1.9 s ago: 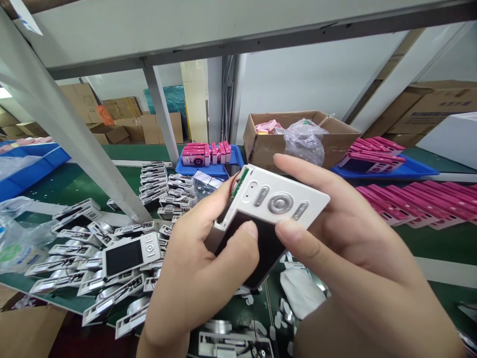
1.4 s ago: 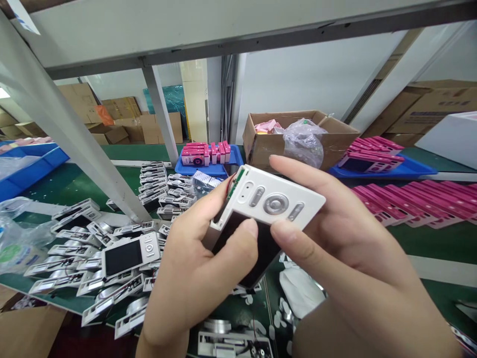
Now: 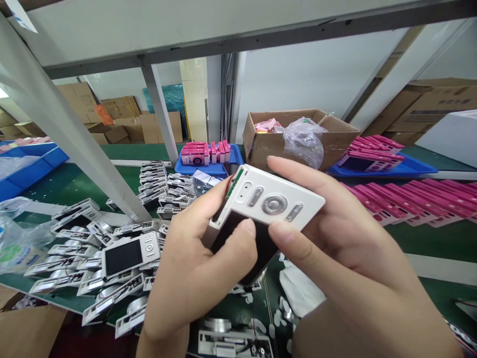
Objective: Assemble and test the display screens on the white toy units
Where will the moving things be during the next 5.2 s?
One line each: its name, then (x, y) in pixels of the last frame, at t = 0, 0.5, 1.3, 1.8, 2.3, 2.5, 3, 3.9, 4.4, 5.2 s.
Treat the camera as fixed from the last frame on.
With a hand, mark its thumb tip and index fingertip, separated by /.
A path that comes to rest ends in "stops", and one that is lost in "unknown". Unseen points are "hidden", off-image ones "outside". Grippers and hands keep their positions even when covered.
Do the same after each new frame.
white toy camera with black screen: (258, 225) (257, 224) (258, 225) (258, 222) (260, 220) (259, 221) (263, 223) (265, 224) (291, 212) (319, 188)
left hand: (257, 215)/(274, 202) (249, 209)/(269, 198) (243, 202)/(267, 178) (246, 188)/(262, 180) (235, 187)/(255, 173) (228, 179)/(256, 172) (227, 183)/(261, 165) (220, 173)/(266, 174) (223, 175)/(216, 145) (228, 178)/(233, 166)
right hand: (271, 215)/(270, 162) (268, 214)/(266, 162) (269, 213)/(271, 160) (267, 208)/(270, 159) (270, 207)/(276, 158) (267, 212)/(275, 162) (273, 208)/(278, 155) (275, 202)/(281, 154) (308, 191)/(315, 147) (339, 175)/(347, 134)

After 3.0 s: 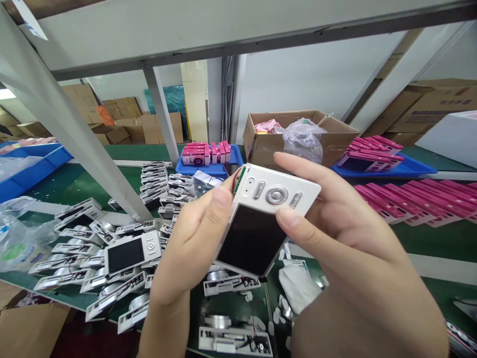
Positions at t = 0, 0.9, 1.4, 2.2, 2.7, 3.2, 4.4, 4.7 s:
white toy camera with black screen: (262, 219) (264, 219) (289, 208) (315, 186) (371, 162) (374, 165) (301, 184) (286, 191)
left hand: (228, 181)/(261, 164) (221, 171)/(265, 172) (224, 174)/(217, 145) (229, 176)/(234, 165) (288, 225)/(265, 161) (275, 214)/(274, 162) (258, 197)/(251, 182) (254, 197)/(235, 196)
right hand: (271, 204)/(277, 154) (274, 199)/(280, 153) (305, 189)/(312, 146) (335, 173)/(341, 134) (404, 164)/(435, 91) unknown

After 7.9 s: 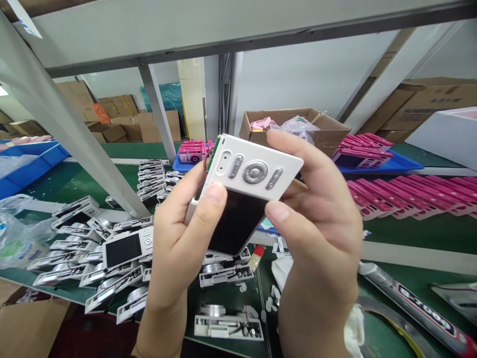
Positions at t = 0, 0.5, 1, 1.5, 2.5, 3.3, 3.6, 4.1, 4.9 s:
white toy camera with black screen: (241, 195) (243, 195) (246, 196) (245, 196) (249, 195) stops
left hand: (225, 179)/(231, 155) (222, 183)/(233, 152) (224, 188)/(232, 157) (232, 177)/(238, 155) (233, 184)/(237, 155) (232, 187)/(241, 161) (230, 188)/(243, 156) (230, 190)/(239, 157) (228, 192)/(241, 166)
right hand: (262, 211)/(282, 136) (264, 205)/(277, 137) (266, 219)/(282, 139) (271, 222)/(276, 142) (273, 220)/(282, 142) (268, 214)/(282, 144) (268, 212)/(283, 142) (270, 216)/(277, 143) (274, 221)/(291, 147)

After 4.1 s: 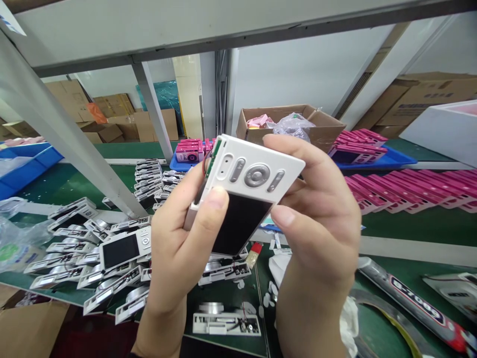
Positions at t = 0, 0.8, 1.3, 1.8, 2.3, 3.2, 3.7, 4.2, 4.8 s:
white toy camera with black screen: (242, 195) (241, 197) (240, 197) (239, 197) (235, 193) (251, 198) (254, 214) (251, 196) (241, 201)
left hand: (221, 191)/(230, 157) (219, 192)/(232, 166) (216, 186)/(235, 170) (218, 183)/(224, 153) (212, 186)/(217, 150) (252, 222)/(253, 170) (234, 234)/(237, 175) (260, 220)/(247, 168) (225, 196)/(230, 165)
right hand: (261, 215)/(266, 142) (264, 221)/(278, 146) (265, 221)/(280, 136) (250, 221)/(279, 130) (268, 209)/(274, 135) (257, 220)/(262, 161) (250, 238)/(263, 171) (260, 212)/(263, 154) (251, 220)/(260, 147)

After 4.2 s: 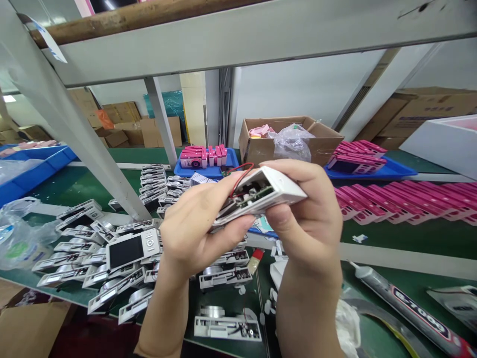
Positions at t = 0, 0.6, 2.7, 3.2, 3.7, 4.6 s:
white toy camera with black screen: (253, 198) (244, 203) (242, 196) (251, 196) (247, 192) (241, 192)
left hand: (261, 220)/(250, 174) (230, 198)/(235, 172) (279, 231)/(252, 180) (214, 206)/(237, 201) (219, 200)/(218, 169) (215, 194)/(224, 177)
right hand: (261, 212)/(263, 164) (253, 221)/(261, 158) (255, 228)/(269, 139) unknown

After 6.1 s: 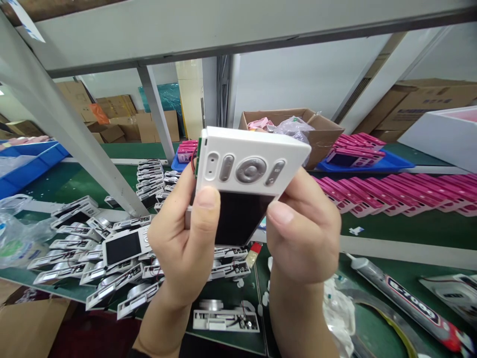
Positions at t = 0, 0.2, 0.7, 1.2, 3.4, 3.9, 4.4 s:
white toy camera with black screen: (243, 187) (245, 187) (243, 183) (241, 190) (318, 341) (272, 315) (274, 316)
left hand: (214, 188)/(219, 160) (210, 191)/(228, 167) (193, 189)/(217, 150) (235, 191)/(229, 157) unknown
right hand: (265, 210)/(245, 142) (262, 214)/(252, 136) (251, 194)/(261, 129) (278, 189)/(280, 123) (356, 352)/(348, 333) (285, 339)/(293, 331) unknown

